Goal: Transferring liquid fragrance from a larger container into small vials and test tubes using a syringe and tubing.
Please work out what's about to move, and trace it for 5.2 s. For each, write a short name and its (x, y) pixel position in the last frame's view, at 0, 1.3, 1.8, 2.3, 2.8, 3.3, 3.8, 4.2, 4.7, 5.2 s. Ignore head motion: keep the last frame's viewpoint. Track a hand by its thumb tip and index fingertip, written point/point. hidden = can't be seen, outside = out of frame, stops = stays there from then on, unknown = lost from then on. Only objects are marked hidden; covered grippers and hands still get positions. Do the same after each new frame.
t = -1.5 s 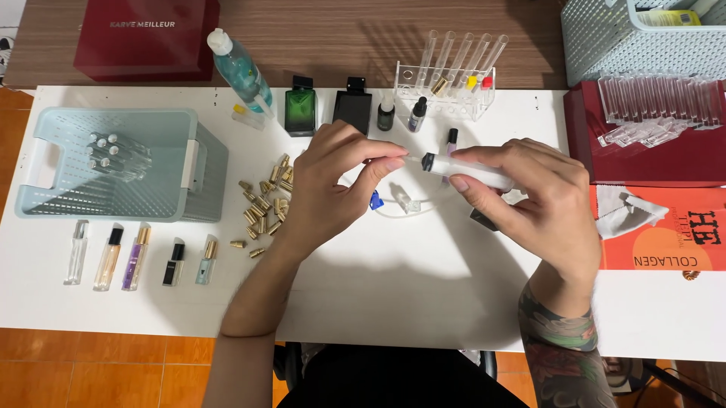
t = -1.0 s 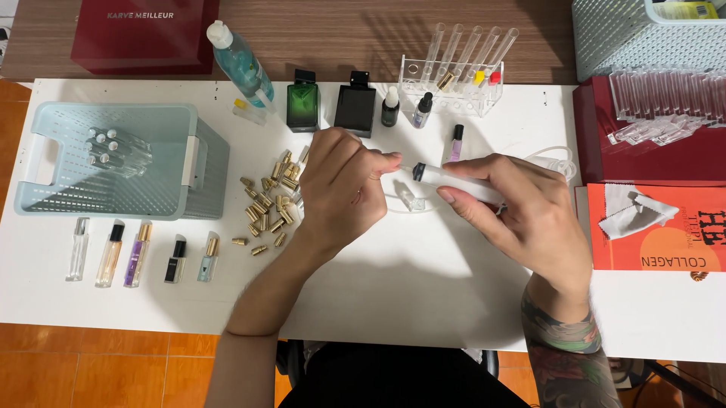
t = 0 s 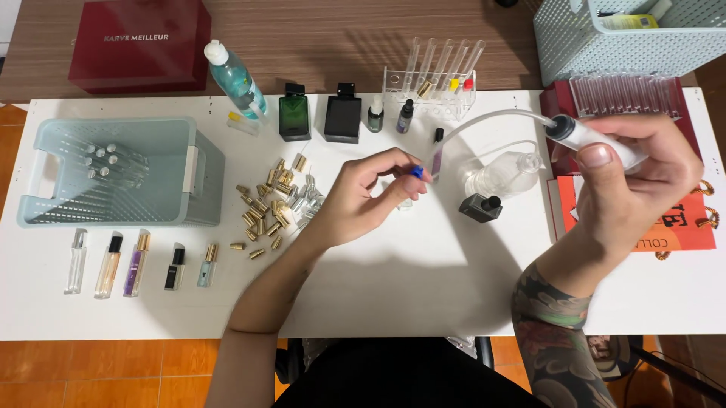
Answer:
clear plastic syringe: (597, 143) (416, 192) (405, 194) (404, 203) (413, 190) (450, 192) (630, 144) (601, 125) stops
clear tubing with blue connector: (419, 172) (354, 176) (357, 173) (353, 161) (356, 163) (385, 152) (460, 215) (459, 215) (445, 200) (446, 201)
left hand: (417, 183)/(422, 184) (388, 175)/(419, 174) (374, 157)/(401, 174) (360, 138)/(386, 157) (373, 137)/(398, 152) (385, 163)/(430, 158) (326, 351)/(334, 337) (322, 338)/(322, 327) (326, 339)/(327, 325) (294, 350)/(299, 333)
right hand: (593, 142)/(594, 132) (433, 214)/(434, 214) (418, 219)/(419, 219) (420, 241)/(427, 242) (437, 236)/(444, 238) (441, 199)/(439, 174) (661, 140)/(638, 136) (701, 138)/(612, 142) (697, 127)/(607, 145) (697, 129)/(608, 146)

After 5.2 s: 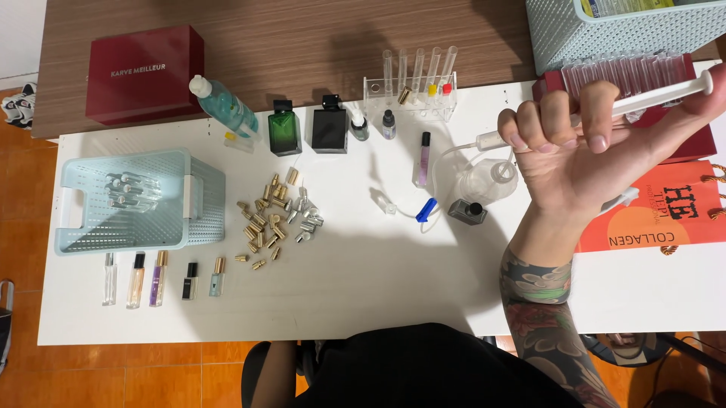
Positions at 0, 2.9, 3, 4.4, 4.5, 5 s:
clear plastic syringe: (590, 114) (562, 106) (553, 108) (581, 169) (495, 187) (432, 199)
clear tubing with blue connector: (427, 210) (421, 209) (419, 210) (402, 246) (393, 225) (385, 191)
right hand: (715, 117)/(597, 147) (682, 92)/(572, 140) (667, 86)/(564, 139) (681, 197)/(566, 193) (465, 221)/(463, 181) (420, 218)/(411, 196)

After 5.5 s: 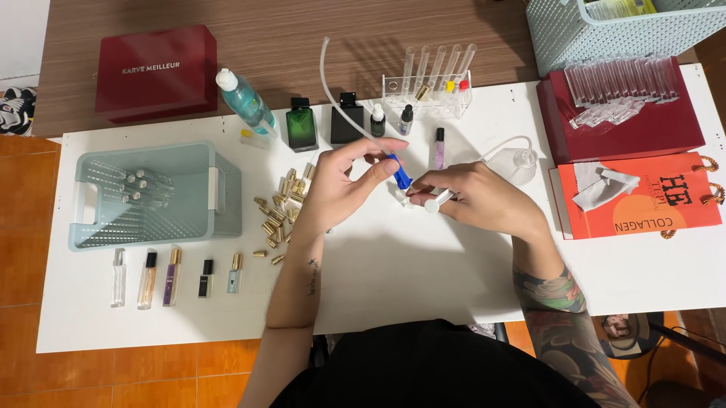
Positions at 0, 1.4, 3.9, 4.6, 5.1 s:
clear plastic syringe: (436, 202) (439, 188) hidden (680, 138) (666, 131)
clear tubing with blue connector: (399, 172) (414, 187) (373, 187) (386, 209) (399, 213)
left hand: (397, 167)/(401, 149) (409, 183)/(410, 175) (366, 178)/(369, 173) (382, 201)/(385, 174) (398, 219)/(403, 184)
right hand: (451, 203)/(416, 188) (415, 189)/(416, 193) unknown

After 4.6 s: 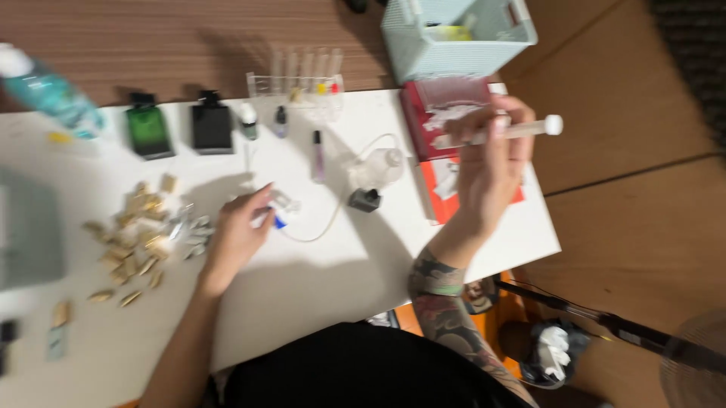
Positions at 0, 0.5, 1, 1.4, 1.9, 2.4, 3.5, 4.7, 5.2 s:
clear plastic syringe: (497, 134) (489, 128) (480, 123) (475, 133) (456, 115) (442, 117) (448, 117) (443, 108) (402, 130)
clear tubing with blue connector: (278, 222) (294, 226) stops
small clear glass vial: (286, 205) (286, 205) (277, 218) (273, 206) (350, 167) (387, 152) (371, 157) (331, 188) (315, 201)
left hand: (272, 214)/(270, 185) (292, 230)/(291, 194) (302, 217)/(293, 201) (319, 199)/(309, 180) (321, 201)/(312, 180) (320, 195)/(311, 173) (325, 194)/(318, 170) (321, 196)/(312, 171) (323, 200)/(310, 178)
right hand: (497, 121)/(494, 105) (493, 117)/(482, 122) (482, 111)/(475, 114) (514, 126)/(473, 140) (504, 103)/(456, 145) (485, 97)/(449, 138) (498, 103)/(452, 139) (481, 84)/(450, 122) (446, 96)/(416, 142)

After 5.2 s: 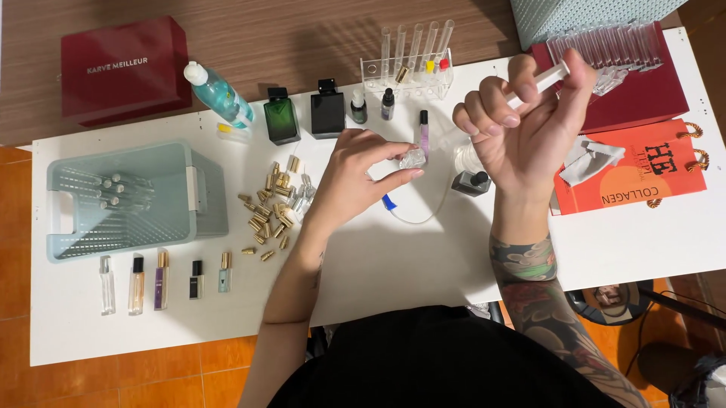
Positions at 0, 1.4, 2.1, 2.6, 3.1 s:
clear plastic syringe: (515, 100) (480, 104) (459, 116) (450, 125) (442, 122)
right hand: (581, 55)/(531, 113) (536, 55)/(501, 113) (497, 75)/(485, 94) (484, 90)/(487, 97) (486, 80)/(471, 86)

